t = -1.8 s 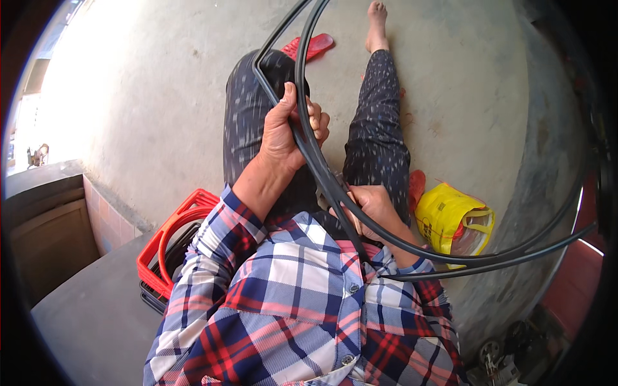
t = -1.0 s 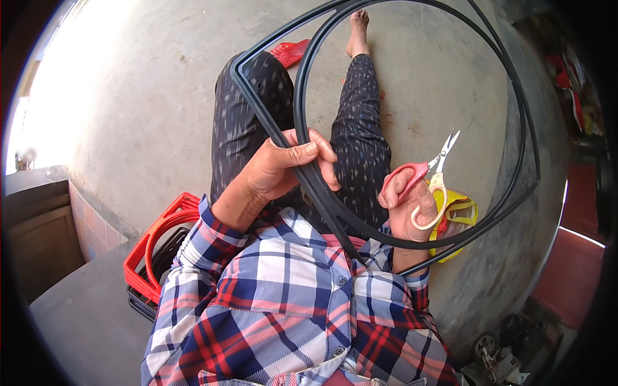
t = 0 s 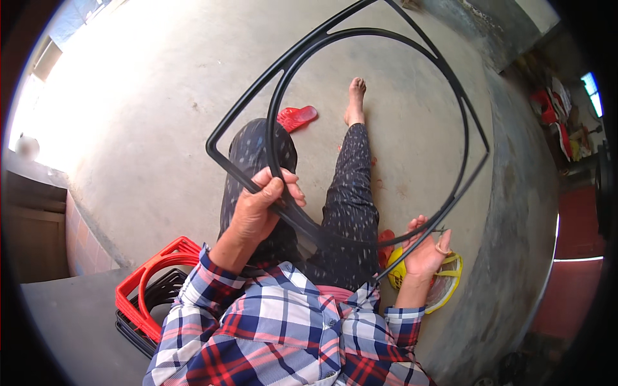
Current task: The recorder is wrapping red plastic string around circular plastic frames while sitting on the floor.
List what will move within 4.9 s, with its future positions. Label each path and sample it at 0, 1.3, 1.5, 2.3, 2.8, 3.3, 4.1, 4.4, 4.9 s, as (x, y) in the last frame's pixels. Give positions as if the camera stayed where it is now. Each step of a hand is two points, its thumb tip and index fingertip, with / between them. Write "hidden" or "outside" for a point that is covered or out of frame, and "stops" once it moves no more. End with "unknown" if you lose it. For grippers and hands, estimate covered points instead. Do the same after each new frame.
black square plastic frame with inner ring: (365, 140) (355, 165) (355, 145) (387, 168) (383, 168) (386, 170) (388, 158) (372, 138) (354, 127)
scissors with red and cream handles: (432, 236) (461, 208) (483, 216) (324, 217) (318, 220) (322, 234) (321, 220) (404, 216) (419, 209)
left hand: (277, 178)/(291, 178) (274, 98)/(277, 123) (254, 90)/(263, 117) (272, 130)/(285, 158) (269, 131)/(285, 160) (271, 132)/(287, 160) (273, 132)/(288, 160) (258, 133)/(275, 159) (270, 158)/(296, 172)
right hand: (451, 229)/(427, 219) (461, 196)/(448, 203) (491, 206)/(475, 204) (318, 226)/(331, 217) (314, 228)/(324, 222) (303, 239)/(311, 244) (312, 226)/(316, 234) (415, 201)/(389, 207) (429, 194)/(412, 200)

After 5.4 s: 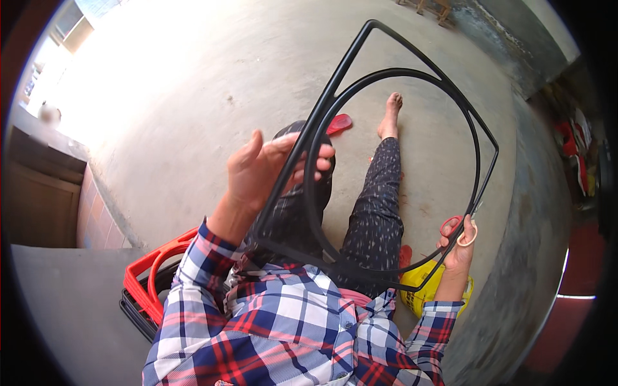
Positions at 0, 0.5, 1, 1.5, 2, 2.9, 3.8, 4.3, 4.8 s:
black square plastic frame with inner ring: (388, 169) (374, 187) (378, 185) (388, 185) (387, 173) (374, 189) (376, 200) (365, 166) (333, 171)
scissors with red and cream handles: (464, 228) (466, 225) (469, 224) (482, 230) (490, 238) (461, 235) (429, 244) (402, 268) (394, 273)
left hand: (252, 124)/(318, 135) (276, 128)/(306, 147) (285, 127)/(296, 146) (279, 133)/(286, 155) (354, 104)/(326, 45) (291, 98)/(289, 85) (293, 137)/(321, 157) (265, 137)/(296, 125) (248, 140)/(274, 132)
right hand: (470, 214)/(456, 222) (471, 212)/(456, 220) (471, 213)/(459, 220) (481, 222)/(467, 228) (488, 231)/(475, 232) (459, 225)/(445, 231) (433, 232)/(416, 238) (400, 259)/(394, 268) (390, 273)/(389, 279)

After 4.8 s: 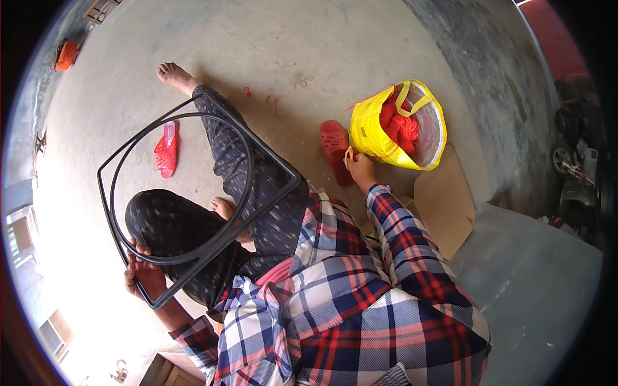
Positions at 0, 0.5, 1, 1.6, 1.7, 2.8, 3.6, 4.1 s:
black square plastic frame with inner ring: (185, 191) (184, 188) (182, 187) (185, 175) (167, 184) (79, 209) (138, 173) (146, 166)
scissors with red and cream handles: (350, 152) (349, 154) (353, 157) (357, 162) (357, 162) hidden hidden hidden
bundle of red plastic string: (405, 128) (405, 128) (405, 128) (421, 121) (406, 116) (192, 204) (225, 240) (257, 264)
left hand: (131, 268)/(133, 238) (130, 267)/(132, 237) (128, 267)/(131, 237) (141, 262)/(142, 232) (145, 267)/(143, 238) (117, 291)/(102, 258) (151, 246)/(152, 202) (255, 224)/(222, 189)
right hand: (345, 157)/(352, 160) (348, 161)/(355, 161) (341, 152)/(342, 159) (395, 122)/(400, 127) (396, 120)/(400, 116) (190, 201)/(178, 192) (218, 241)/(211, 233) (223, 213)/(217, 210)

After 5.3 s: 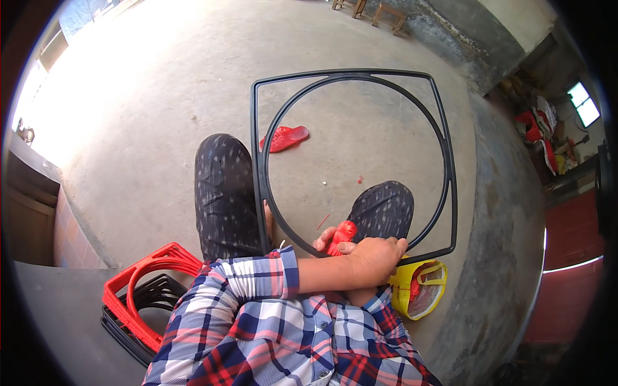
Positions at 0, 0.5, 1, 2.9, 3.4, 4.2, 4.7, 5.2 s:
black square plastic frame with inner ring: (354, 169) (358, 168) (360, 160) (374, 170) (368, 182) (374, 209) (330, 161) (292, 159)
bundle of red plastic string: (341, 238) (341, 241) (337, 243) (328, 239) (335, 245) (358, 218) (378, 200) (411, 182)
left hand: (389, 271)/(395, 250) (387, 272)/(395, 257) (381, 278)/(388, 265) (374, 289)/(384, 264) (383, 287)/(386, 272) (378, 250)/(379, 230) (292, 150)/(299, 154) (225, 149)/(241, 149)
right hand: (342, 245)/(326, 236) (338, 251)/(321, 242) (331, 255)/(316, 243) (320, 243)/(309, 237) (329, 250)/(315, 242) (355, 235)/(341, 229) (398, 178)/(395, 176) (452, 165)/(446, 160)

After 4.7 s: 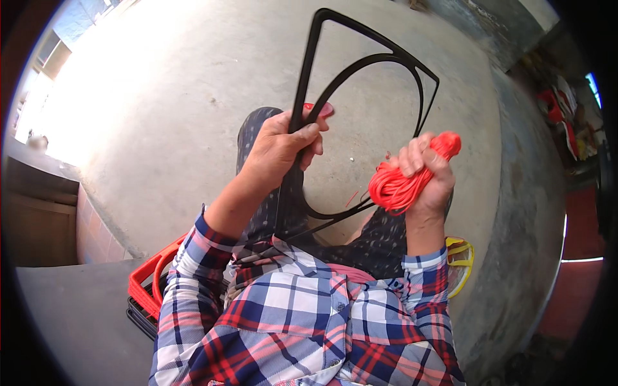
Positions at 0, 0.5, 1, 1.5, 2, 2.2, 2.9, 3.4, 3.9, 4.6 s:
black square plastic frame with inner ring: (357, 135) (317, 136) (316, 134) (348, 127) (284, 136) (306, 131) (313, 122) (313, 123) (325, 129) (351, 130)
bundle of red plastic string: (410, 176) (445, 155) (418, 155) (346, 98) (363, 150) (318, 170) (321, 178) (315, 196) (334, 166) (339, 152)
left hand: (317, 125)/(324, 129) (245, 129)/(263, 128) (225, 141)/(245, 138) (256, 135)/(290, 136) (276, 144)/(279, 140) (284, 148)/(287, 145) (285, 155)/(289, 134) (291, 156)/(291, 150) (299, 162)/(302, 158) (319, 164)/(314, 160)
right hand: (430, 152)/(426, 150) (486, 137)/(480, 131) (457, 128)/(451, 124) (386, 53)/(372, 51) (360, 129)/(361, 118) (302, 159)/(306, 149) (309, 157)/(311, 150) (298, 186)/(300, 174) (315, 150)/(317, 134) (309, 149)/(313, 141)

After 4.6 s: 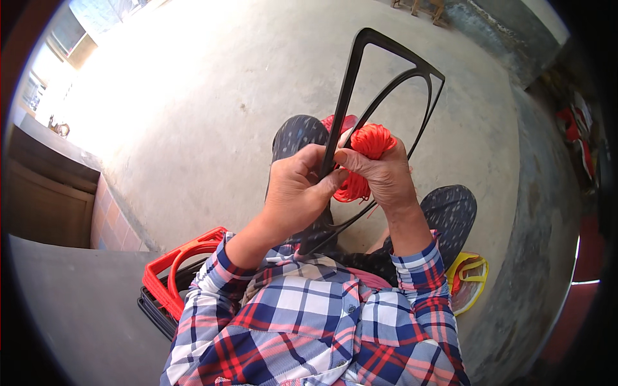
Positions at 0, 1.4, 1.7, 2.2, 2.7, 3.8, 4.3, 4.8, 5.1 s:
black square plastic frame with inner ring: (375, 140) (380, 165) (394, 176) (381, 169) (358, 155) (394, 178) (388, 174) (380, 164) (373, 164)
bundle of red plastic string: (363, 159) (371, 161) (390, 187) (416, 176) (454, 204) (386, 185) (407, 166) (441, 235) (404, 206)
left hand: (344, 170)/(340, 167) (331, 180)/(340, 168) (336, 199)/(351, 182) (336, 180)/(332, 170) (321, 158)/(320, 154) (353, 205)/(340, 193) (344, 189)/(339, 179) (342, 174)/(341, 171) (341, 173)/(337, 170)
right hand: (337, 155)/(340, 149) (404, 132)/(383, 138) (401, 134)/(375, 132) (443, 146)/(419, 133) (489, 178)/(465, 172) (413, 130)/(375, 132) (446, 146)/(428, 132) (492, 202)/(452, 205) (402, 188)/(411, 167)

